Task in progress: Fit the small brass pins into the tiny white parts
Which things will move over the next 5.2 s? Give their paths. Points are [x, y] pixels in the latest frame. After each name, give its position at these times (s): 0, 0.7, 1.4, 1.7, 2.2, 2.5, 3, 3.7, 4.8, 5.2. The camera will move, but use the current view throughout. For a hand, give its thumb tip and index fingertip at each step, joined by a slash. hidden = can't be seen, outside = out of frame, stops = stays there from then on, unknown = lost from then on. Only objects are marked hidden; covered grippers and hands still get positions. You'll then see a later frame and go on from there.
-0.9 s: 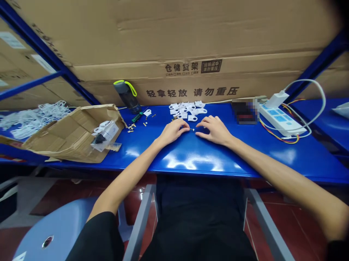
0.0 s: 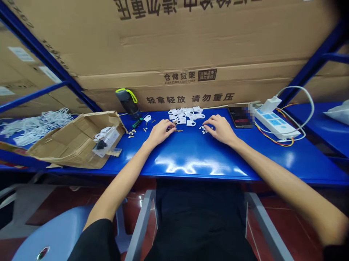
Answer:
left hand: [176, 128]/[175, 129] [183, 131]/[178, 124] [178, 127]/[180, 125] [175, 127]/[174, 129] [175, 128]/[177, 126] [176, 129]/[175, 130] [176, 129]/[176, 131] [176, 123]/[174, 127] [163, 117]/[160, 124] [168, 121]/[165, 127]
right hand: [205, 126]/[203, 127] [205, 127]/[203, 125] [204, 127]/[202, 127] [205, 127]/[203, 128] [207, 124]/[204, 124] [200, 132]/[197, 129] [201, 132]/[197, 130] [207, 122]/[202, 119] [217, 121]/[211, 121] [216, 122]/[209, 120]

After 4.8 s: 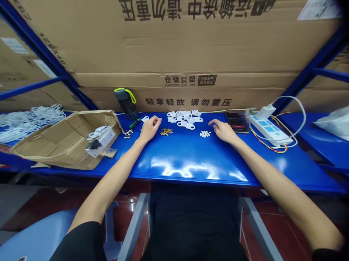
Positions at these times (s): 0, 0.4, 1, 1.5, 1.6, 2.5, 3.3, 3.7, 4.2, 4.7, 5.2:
left hand: [162, 119]/[159, 125] [167, 123]/[163, 129] [169, 125]/[163, 132] [169, 125]/[164, 132] [173, 127]/[169, 134] [194, 159]/[194, 146] [194, 159]/[194, 146] [190, 157]/[193, 146] [191, 156]/[193, 146] [180, 142]/[181, 143] [171, 128]/[173, 128]
right hand: [215, 126]/[209, 125] [213, 126]/[207, 124] [214, 127]/[207, 124] [215, 126]/[208, 123] [208, 127]/[203, 123] [192, 165]/[188, 151] [193, 166]/[189, 154] [189, 163]/[186, 153] [191, 163]/[187, 153] [208, 145]/[206, 142] [207, 136]/[205, 134]

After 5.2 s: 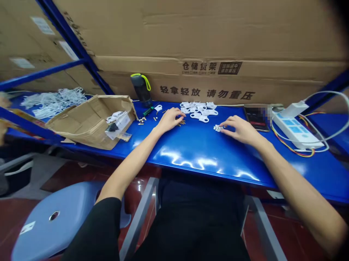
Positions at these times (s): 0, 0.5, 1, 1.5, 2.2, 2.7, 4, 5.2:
small brass pin: hidden hidden [190, 126] [189, 126] [198, 130] [202, 131] [210, 125] [208, 126]
left hand: [183, 118]/[185, 119] [183, 120]/[182, 121] [190, 124]/[190, 125] [190, 124]/[190, 125] [197, 130]/[195, 131] [199, 130]/[201, 131] [210, 126]/[210, 124] [206, 126]/[206, 126]
right hand: [221, 130]/[218, 128] [218, 131]/[216, 131] [217, 130]/[217, 132] [219, 128]/[218, 130] [205, 136]/[205, 136] [204, 136]/[202, 131] [213, 127]/[208, 127] [216, 131]/[214, 130]

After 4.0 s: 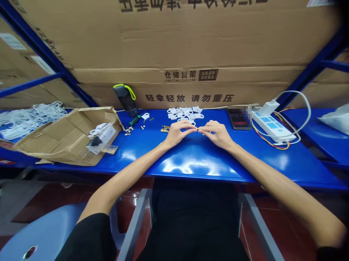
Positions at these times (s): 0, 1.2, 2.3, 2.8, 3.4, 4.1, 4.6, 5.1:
small brass pin: [197, 130] [196, 130] [196, 130] [196, 130] [196, 130] [195, 134] [194, 139] [192, 144]
tiny white plastic part: hidden hidden [198, 130] [198, 130] [197, 131] [196, 133] [195, 139] [191, 144]
left hand: [196, 131]/[197, 129] [193, 131]/[193, 131] [196, 131]/[196, 131] [195, 130]/[195, 131] [196, 132]/[195, 132] [196, 135]/[194, 134] [193, 140]/[192, 140] [181, 125]/[177, 128]
right hand: [199, 132]/[196, 131] [204, 134]/[202, 134] [201, 132]/[200, 132] [201, 133]/[198, 132] [200, 133]/[196, 132] [197, 135]/[197, 135] [196, 140]/[196, 141] [194, 144]/[195, 145]

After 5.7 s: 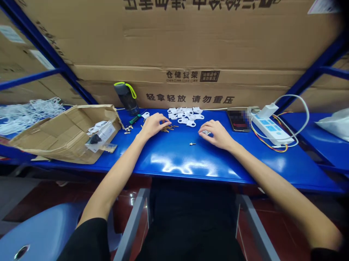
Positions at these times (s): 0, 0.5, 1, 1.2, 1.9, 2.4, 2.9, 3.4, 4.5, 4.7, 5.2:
small brass pin: hidden hidden hidden hidden hidden hidden [180, 126] [194, 135] [191, 131] stops
left hand: [171, 123]/[170, 123] [172, 125]/[171, 126] [174, 124]/[173, 126] [182, 128]/[185, 124] [182, 129]/[184, 126] [172, 126]/[173, 127] [179, 126]/[179, 128] [192, 135]/[192, 136] [189, 132]/[189, 133] stops
right hand: [200, 134]/[199, 135] [208, 128]/[206, 129] [207, 129]/[205, 128] [201, 137]/[197, 122] [201, 136]/[196, 127] [206, 132]/[202, 127] [204, 131]/[200, 127] [196, 135]/[196, 136] [203, 132]/[200, 132] [201, 131]/[200, 132] [199, 131]/[195, 132]

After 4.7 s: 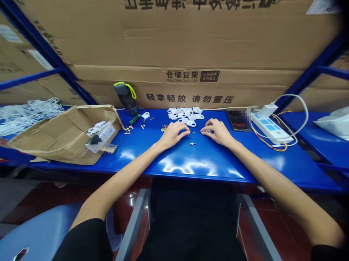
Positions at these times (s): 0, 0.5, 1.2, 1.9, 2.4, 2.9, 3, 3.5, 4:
small brass pin: [192, 132] [193, 131] [194, 132] [193, 134] [194, 134] [194, 134] [193, 135] [192, 139] [192, 141]
tiny white plastic part: [201, 132] [197, 131] [196, 132] [194, 134] [195, 134] [195, 134] [194, 135] [192, 138] [191, 141]
right hand: [201, 131]/[200, 132] [199, 131]/[195, 132] [198, 133]/[195, 133] [197, 135]/[194, 135] [196, 135]/[194, 133] [196, 135]/[195, 136] [196, 136]/[195, 136] [195, 139]/[195, 140] [194, 141]/[194, 142]

